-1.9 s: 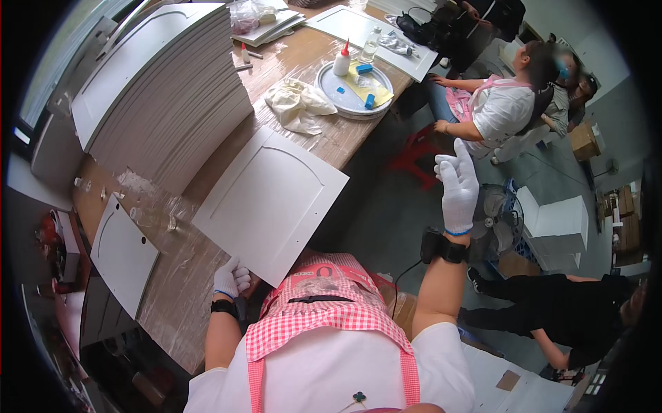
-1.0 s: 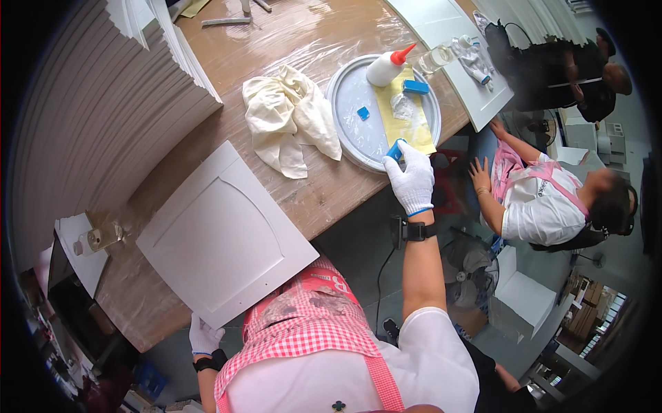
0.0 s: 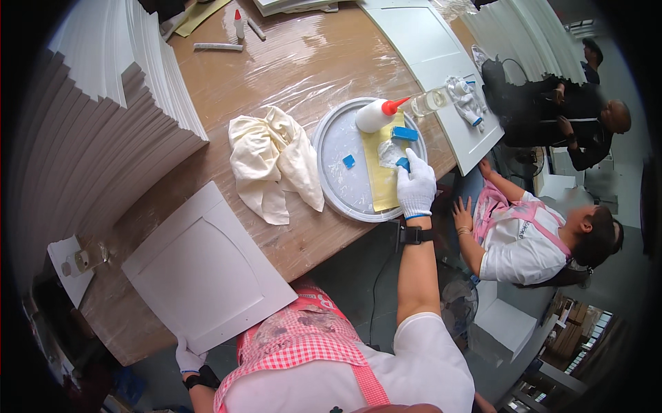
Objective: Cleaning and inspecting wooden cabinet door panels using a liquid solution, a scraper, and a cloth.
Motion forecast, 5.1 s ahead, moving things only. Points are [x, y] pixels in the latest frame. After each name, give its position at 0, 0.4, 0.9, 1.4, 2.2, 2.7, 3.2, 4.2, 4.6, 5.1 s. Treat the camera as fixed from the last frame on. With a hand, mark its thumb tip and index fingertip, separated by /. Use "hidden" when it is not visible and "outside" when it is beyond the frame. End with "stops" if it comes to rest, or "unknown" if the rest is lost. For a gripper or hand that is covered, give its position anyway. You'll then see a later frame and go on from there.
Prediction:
white cabinet door panel: [207, 271] [197, 275] [215, 268] [206, 283] [201, 295] [199, 294] [202, 295] [195, 286] [198, 282] [201, 281]
blue scraper block: [403, 164] [404, 178] [369, 249] [164, 310] [143, 293] [142, 290] [143, 291] [129, 279] [128, 272] [134, 265]
left hand: [178, 336]/[186, 331] [176, 328]/[190, 327] [192, 340]/[200, 334] [207, 336]/[221, 332] [214, 346]/[227, 340] stops
right hand: [401, 168]/[408, 151] [410, 182]/[418, 165] [398, 260]/[368, 210] [171, 324]/[152, 298] [148, 294]/[134, 289] [149, 293]/[135, 289] [151, 296]/[136, 290] [133, 282]/[122, 278] [131, 275]/[121, 269] [135, 270]/[129, 256]

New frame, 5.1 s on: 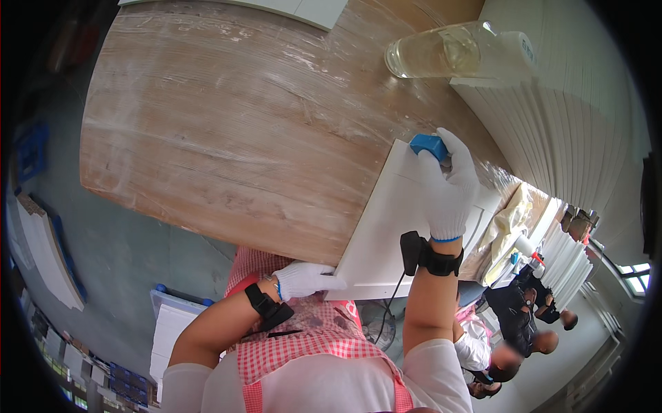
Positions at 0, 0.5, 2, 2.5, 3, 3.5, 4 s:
white cabinet door panel: [408, 219] [400, 226] [382, 214] [390, 217] [397, 230] [401, 231] [412, 218]
blue scraper block: [428, 147] [461, 166] [464, 262] [432, 300] [407, 302] [379, 306] [398, 329]
left hand: [343, 285]/[340, 279] [326, 281]/[326, 277] [306, 260]/[306, 256] [311, 252]/[312, 243] [322, 253]/[324, 248] [322, 252]/[325, 248] [335, 240]/[341, 238]
right hand: [428, 154]/[439, 135] [461, 172]/[468, 156] [462, 264]/[468, 256] [429, 301]/[438, 298] [398, 300]/[412, 300] [369, 304]/[388, 305] [388, 326]/[405, 328]

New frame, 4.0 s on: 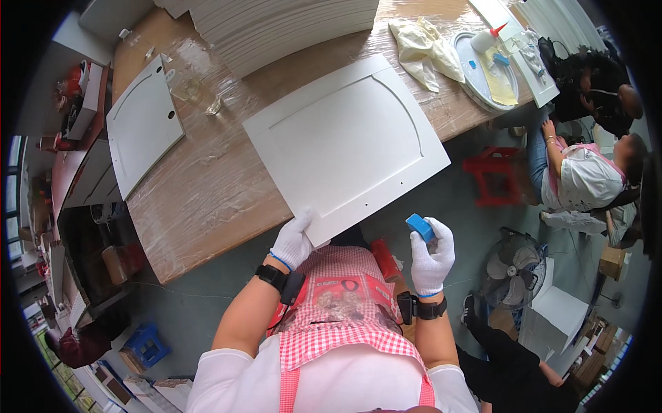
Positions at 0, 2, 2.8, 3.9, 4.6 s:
white cabinet door panel: [346, 145] [349, 134] [397, 132] [387, 128] [424, 86]
blue scraper block: [420, 227] [501, 101] stops
left hand: [307, 209]/[322, 207] [291, 231]/[271, 211] [312, 203]/[341, 217] [301, 170]/[299, 165] [302, 160]/[293, 129]
right hand: [413, 234]/[428, 221] [506, 170]/[512, 165] [409, 178]/[397, 177] [418, 149]/[407, 159] [336, 231]/[344, 206]

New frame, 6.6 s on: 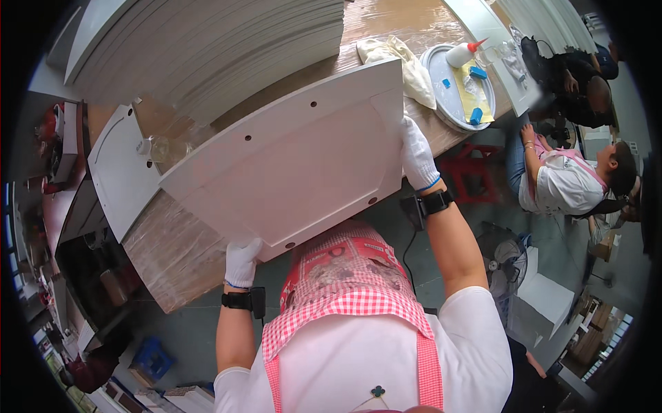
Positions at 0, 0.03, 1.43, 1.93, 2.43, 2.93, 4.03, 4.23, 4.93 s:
white cabinet door panel: [298, 165] [297, 167] [292, 187] [288, 180] stops
cream cloth: [403, 64] [403, 64] [394, 81] [384, 113] [436, 175] [403, 164] [458, 224] [442, 221] [366, 190]
clear plastic bottle with white cap: [177, 145] [177, 145] [177, 145] [177, 145] [169, 145] [206, 199] [355, 240] [343, 232] [168, 184]
left hand: [259, 239]/[256, 225] [260, 241]/[256, 226] [246, 233]/[246, 229] [179, 196]/[171, 188] [188, 142]/[168, 133] [212, 203]/[203, 179] [356, 222]/[367, 231] [346, 217]/[354, 224] [182, 180]/[159, 174]
right hand: [405, 121]/[391, 114] [404, 125]/[391, 118] [384, 72]/[394, 47] [397, 99]/[389, 91] [493, 184]/[491, 168] [423, 143]/[431, 129] [472, 217]/[473, 206] [472, 204]/[462, 197] [373, 190]/[374, 175]

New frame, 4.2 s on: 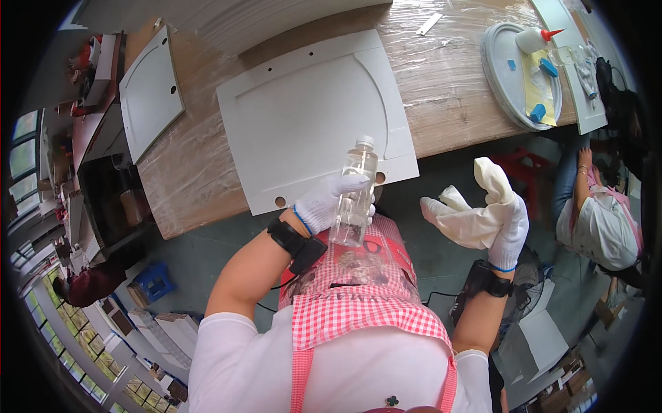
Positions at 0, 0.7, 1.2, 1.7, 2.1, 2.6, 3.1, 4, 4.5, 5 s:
cream cloth: [472, 212] [402, 155] [397, 169] [404, 148] [397, 156] [391, 150] [384, 109] [382, 91] [338, 93] [306, 97]
clear plastic bottle with white cap: [355, 192] [179, 109] stops
left hand: [361, 176]/[371, 186] [195, 107]/[176, 101] [248, 169]/[237, 156] [250, 167]/[238, 151] [248, 172]/[233, 147] [251, 173]/[235, 149] [250, 176]/[234, 153] [249, 172]/[235, 151] [253, 168]/[238, 148] [262, 165]/[251, 140]
right hand: [511, 203]/[502, 192] [402, 154]/[408, 138] [394, 165]/[396, 157] [403, 134]/[404, 127] [397, 129]/[401, 124] [395, 114]/[398, 110] [379, 78]/[381, 73] [375, 56]/[378, 53] [320, 61]/[321, 54] [288, 75]/[290, 70]

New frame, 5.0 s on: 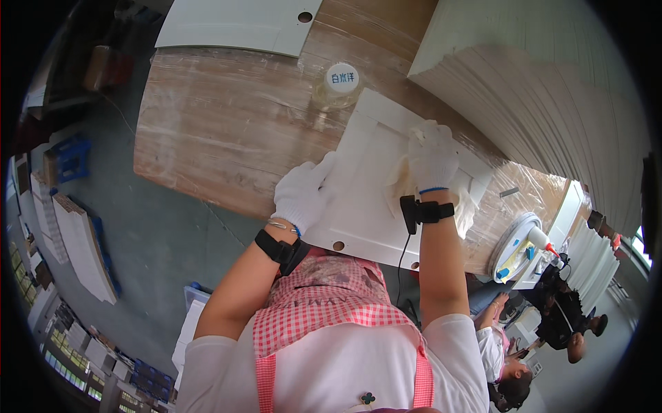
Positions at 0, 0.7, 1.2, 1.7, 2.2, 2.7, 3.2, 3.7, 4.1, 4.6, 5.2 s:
white cabinet door panel: [385, 184] [385, 185] [390, 198] [392, 186] [392, 186] [392, 186] [392, 186] [392, 186] [390, 202] stops
cream cloth: [409, 170] [404, 172] [359, 160] [399, 185] [421, 181] [419, 180] [425, 177] [405, 170] [381, 172] stops
clear plastic bottle with white cap: [336, 89] [336, 89] [336, 89] [336, 89] [355, 125] [366, 178] [317, 127] [311, 145] [324, 144] stops
left hand: [327, 192]/[330, 156] [329, 191]/[333, 160] [335, 191]/[338, 161] [326, 178]/[321, 140] [365, 153]/[361, 119] [359, 167]/[382, 181] [331, 146]/[312, 120] [329, 158]/[296, 121] [336, 193]/[331, 187] stops
right hand: [412, 137]/[416, 133] [420, 139]/[423, 136] [365, 117]/[371, 113] [415, 154]/[418, 145] [445, 152]/[447, 147] [445, 152]/[446, 148] [442, 150]/[445, 145] [424, 130]/[425, 123] [381, 123]/[385, 119] [372, 124]/[375, 117] [370, 125]/[372, 119]

